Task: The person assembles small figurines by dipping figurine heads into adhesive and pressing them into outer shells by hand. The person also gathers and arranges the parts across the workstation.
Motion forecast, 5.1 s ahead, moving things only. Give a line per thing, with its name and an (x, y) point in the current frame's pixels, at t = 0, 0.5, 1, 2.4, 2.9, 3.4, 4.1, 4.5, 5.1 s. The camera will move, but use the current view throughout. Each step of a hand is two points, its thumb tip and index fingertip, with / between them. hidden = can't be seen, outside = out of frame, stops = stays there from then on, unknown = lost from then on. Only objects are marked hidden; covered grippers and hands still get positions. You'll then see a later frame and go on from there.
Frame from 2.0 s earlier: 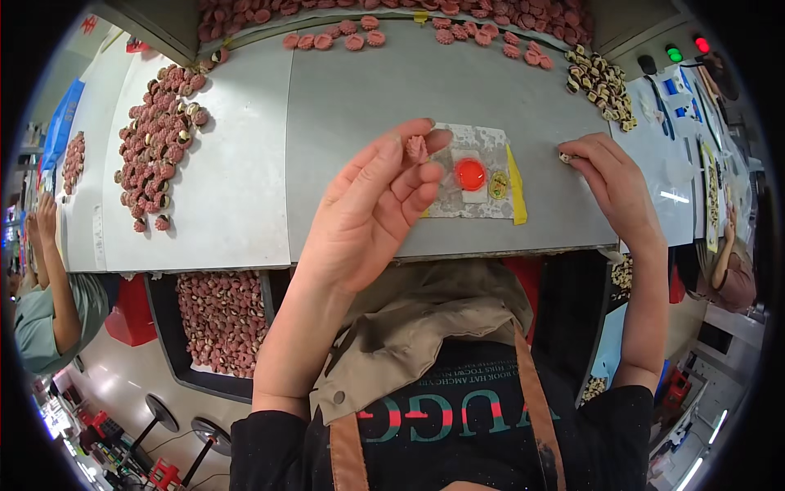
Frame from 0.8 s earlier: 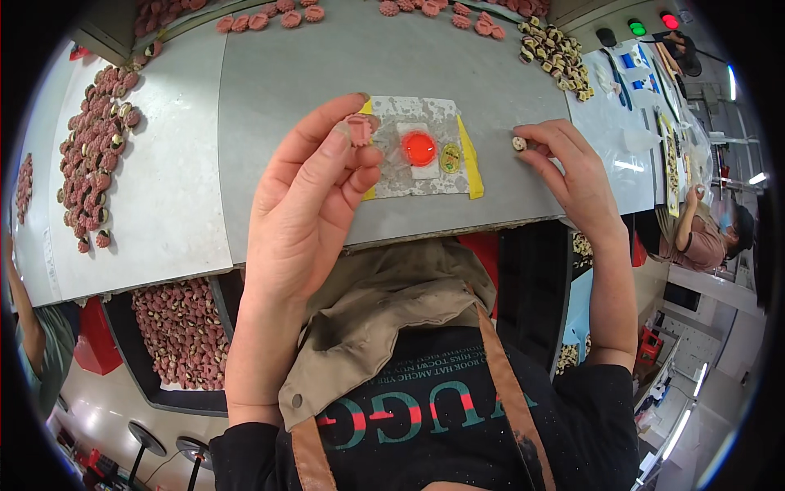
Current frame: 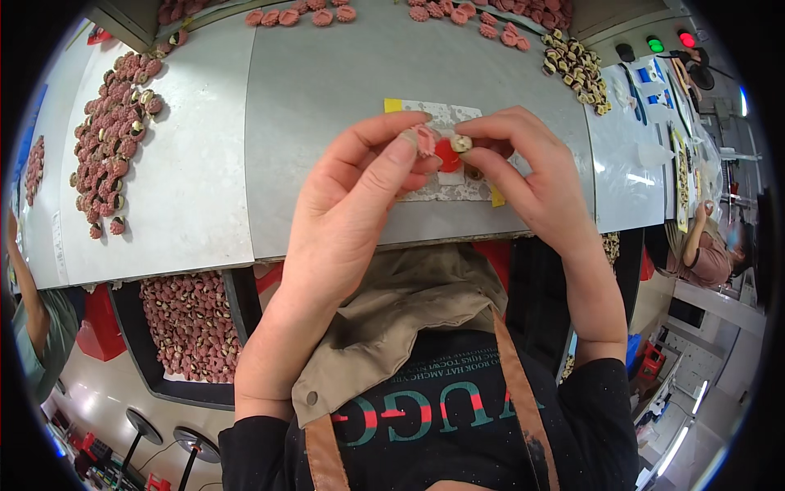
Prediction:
pink ridged figurine shell: (423, 141) (452, 136) (490, 177) (423, 130) (414, 137) (419, 137) (402, 137) (403, 131) (397, 132)
cream and brown figurine head: (461, 144) (463, 141) (499, 179) (501, 129) (554, 116) (534, 114) (536, 120) stops
left hand: (403, 139)/(420, 120) (440, 154)/(443, 120) (476, 170)/(446, 103) (387, 122)/(422, 101) (383, 133)/(416, 109) (388, 132)/(420, 109) (359, 126)/(405, 109) (369, 135)/(395, 103) (365, 138)/(384, 102)
right hand: (473, 158)/(464, 138) (468, 161)/(468, 129) (467, 193)/(478, 148) (505, 141)/(504, 113) (560, 124)/(561, 103) (551, 109)/(547, 93) (548, 128)/(540, 113) stops

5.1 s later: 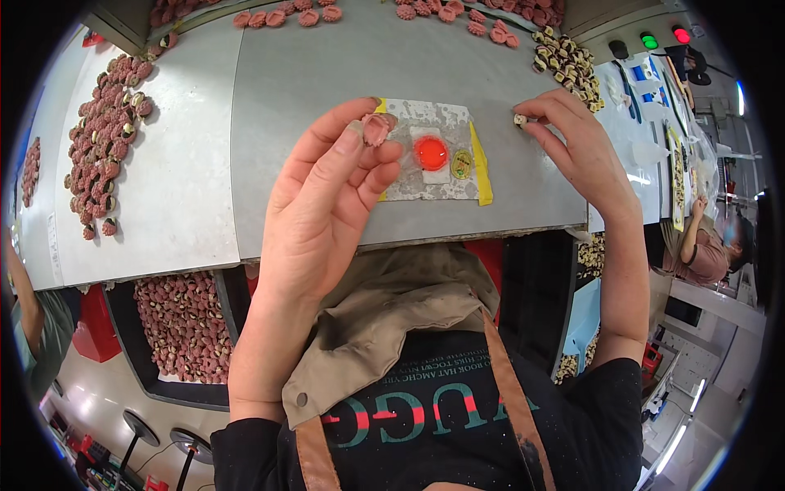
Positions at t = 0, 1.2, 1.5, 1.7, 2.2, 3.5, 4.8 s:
pink ridged figurine shell: (375, 129) (394, 140) (396, 131) (400, 126) (450, 177) hidden hidden
cream and brown figurine head: (520, 120) (408, 140) (407, 132) (411, 128) (465, 180) hidden hidden
pink ridged figurine shell: (242, 20) (242, 20) (242, 20) (242, 20) (242, 20) (242, 20) (398, 143)
left hand: (341, 135)/(363, 99) (366, 138)/(396, 118) (378, 139)/(395, 112) (388, 145)/(394, 109) (473, 196)/(414, 98) (135, 65)/(124, 40) (411, 120)/(428, 92)
right hand: (534, 129)/(526, 113) (432, 149)/(416, 117) (426, 145)/(417, 109) (425, 148)/(418, 114) (435, 187)/(453, 153) (590, 207)/(593, 185) (550, 119)/(545, 98)

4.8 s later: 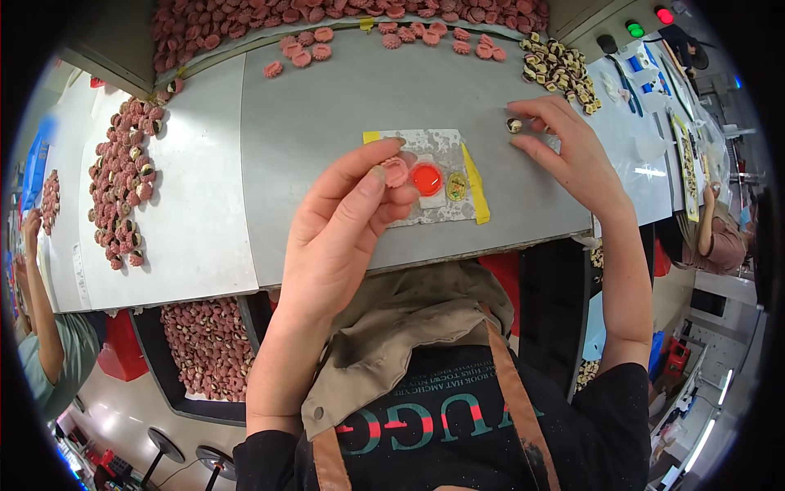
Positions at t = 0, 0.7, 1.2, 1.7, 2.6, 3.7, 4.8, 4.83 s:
pink ridged figurine shell: (394, 172) (387, 163) (387, 154) (395, 161) (408, 168) (405, 186) (430, 199) (426, 198)
cream and brown figurine head: (514, 125) (492, 135) (400, 196) (402, 190) (397, 188) (407, 215) (431, 227) (434, 227)
left hand: (373, 176)/(391, 143) (316, 187)/(343, 148) (325, 186)/(341, 147) (322, 193)/(349, 153) (371, 200)/(373, 164) (415, 227)/(382, 177) (428, 242)/(417, 188) (431, 245)/(416, 188)
right hand: (524, 138)/(518, 117) (505, 145)/(500, 129) (416, 204)/(406, 187) (415, 197)/(408, 182) (400, 205)/(400, 170) (565, 150)/(538, 128) (470, 209)/(460, 186) (466, 212)/(455, 190)

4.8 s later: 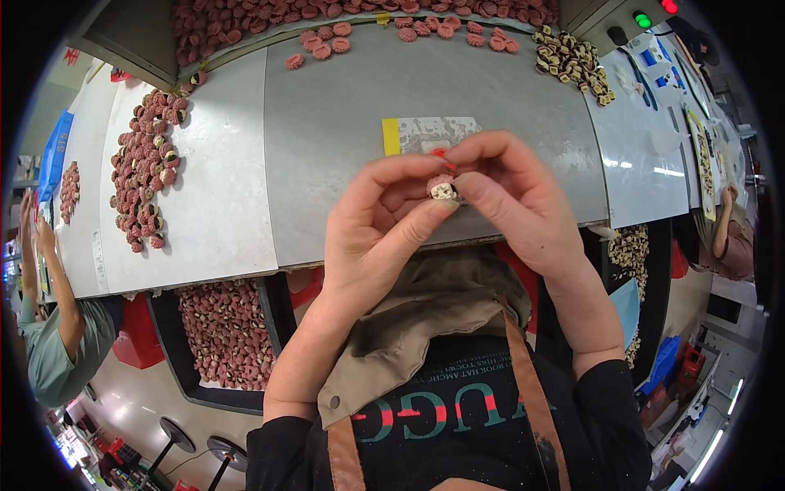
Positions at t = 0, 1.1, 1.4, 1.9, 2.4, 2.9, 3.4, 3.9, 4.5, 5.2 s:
pink ridged figurine shell: (442, 183) (441, 190) (444, 196) (447, 197) (444, 199) (450, 202) stops
cream and brown figurine head: (443, 191) (443, 201) (445, 207) stops
left hand: (440, 209)/(426, 157) (441, 216)/(418, 153) (441, 222)/(428, 166) (444, 219)/(432, 166) (440, 221)/(431, 167) (440, 222)/(429, 167) (446, 224)/(429, 168) unknown
right hand: (471, 176)/(462, 157) (465, 201)/(451, 172) (466, 206)/(457, 177) (468, 197)/(462, 180) (466, 202)/(457, 191) (466, 223)/(471, 189) (469, 225)/(484, 218) (464, 221)/(481, 209) (474, 220)/(489, 203) (477, 205)/(467, 195)

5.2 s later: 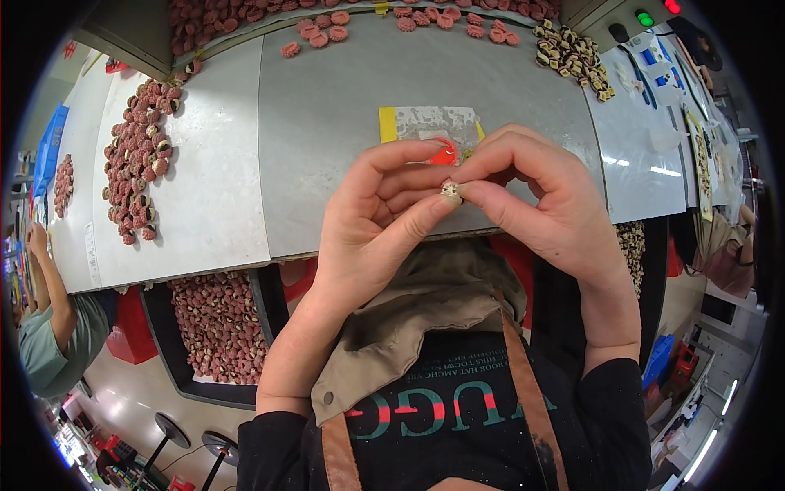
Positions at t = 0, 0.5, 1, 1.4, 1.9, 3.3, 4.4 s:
pink ridged figurine shell: (451, 184) (456, 185) (459, 185) (460, 181) (482, 176) (495, 180) hidden
cream and brown figurine head: (450, 190) (455, 191) (458, 191) (458, 187) (469, 172) (481, 179) hidden
right hand: (479, 192)/(469, 181) (483, 193)/(471, 183) (482, 191)/(474, 184) (485, 187)/(475, 177) (481, 194)/(487, 158) (496, 189)/(503, 160) (582, 151)/(578, 144)

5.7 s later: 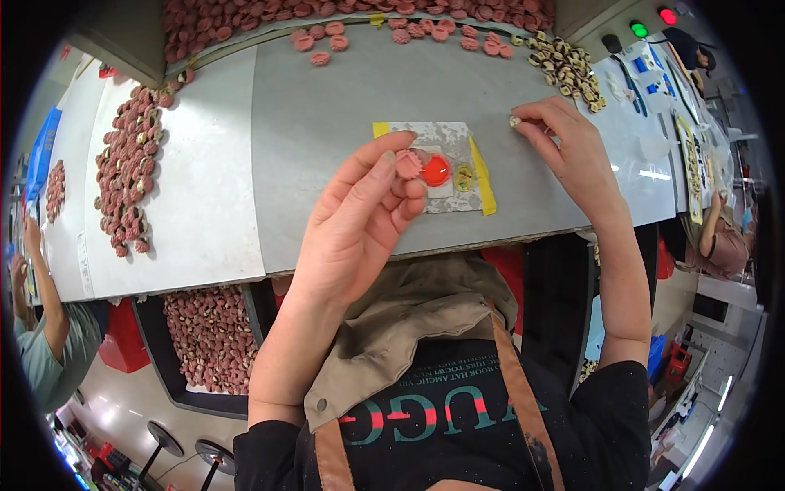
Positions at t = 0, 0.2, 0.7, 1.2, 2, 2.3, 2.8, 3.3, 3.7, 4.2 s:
pink ridged figurine shell: (408, 163) (393, 172) (389, 173) (389, 172) (426, 187) (452, 198) (468, 195) hidden hidden hidden
cream and brown figurine head: (515, 122) (509, 125) (422, 179) (441, 162) (438, 186) (461, 197) (470, 196) hidden hidden hidden
left hand: (374, 160)/(402, 134) (360, 168)/(389, 140) (361, 171)/(386, 142) (360, 173)/(385, 144) (414, 182)/(416, 146) (461, 209)/(428, 144) (475, 209)/(457, 159) (337, 74)/(347, 37) (416, 75)/(417, 59) (307, 237)/(293, 204)
right hand: (526, 131)/(522, 112) (520, 131)/(516, 119) (439, 180)/(431, 164) (454, 175)/(443, 156) (447, 194)/(442, 166) (443, 207)/(451, 173) (455, 203)/(476, 181) (594, 71)/(589, 60) (608, 133)/(602, 109) (562, 219)/(561, 203)

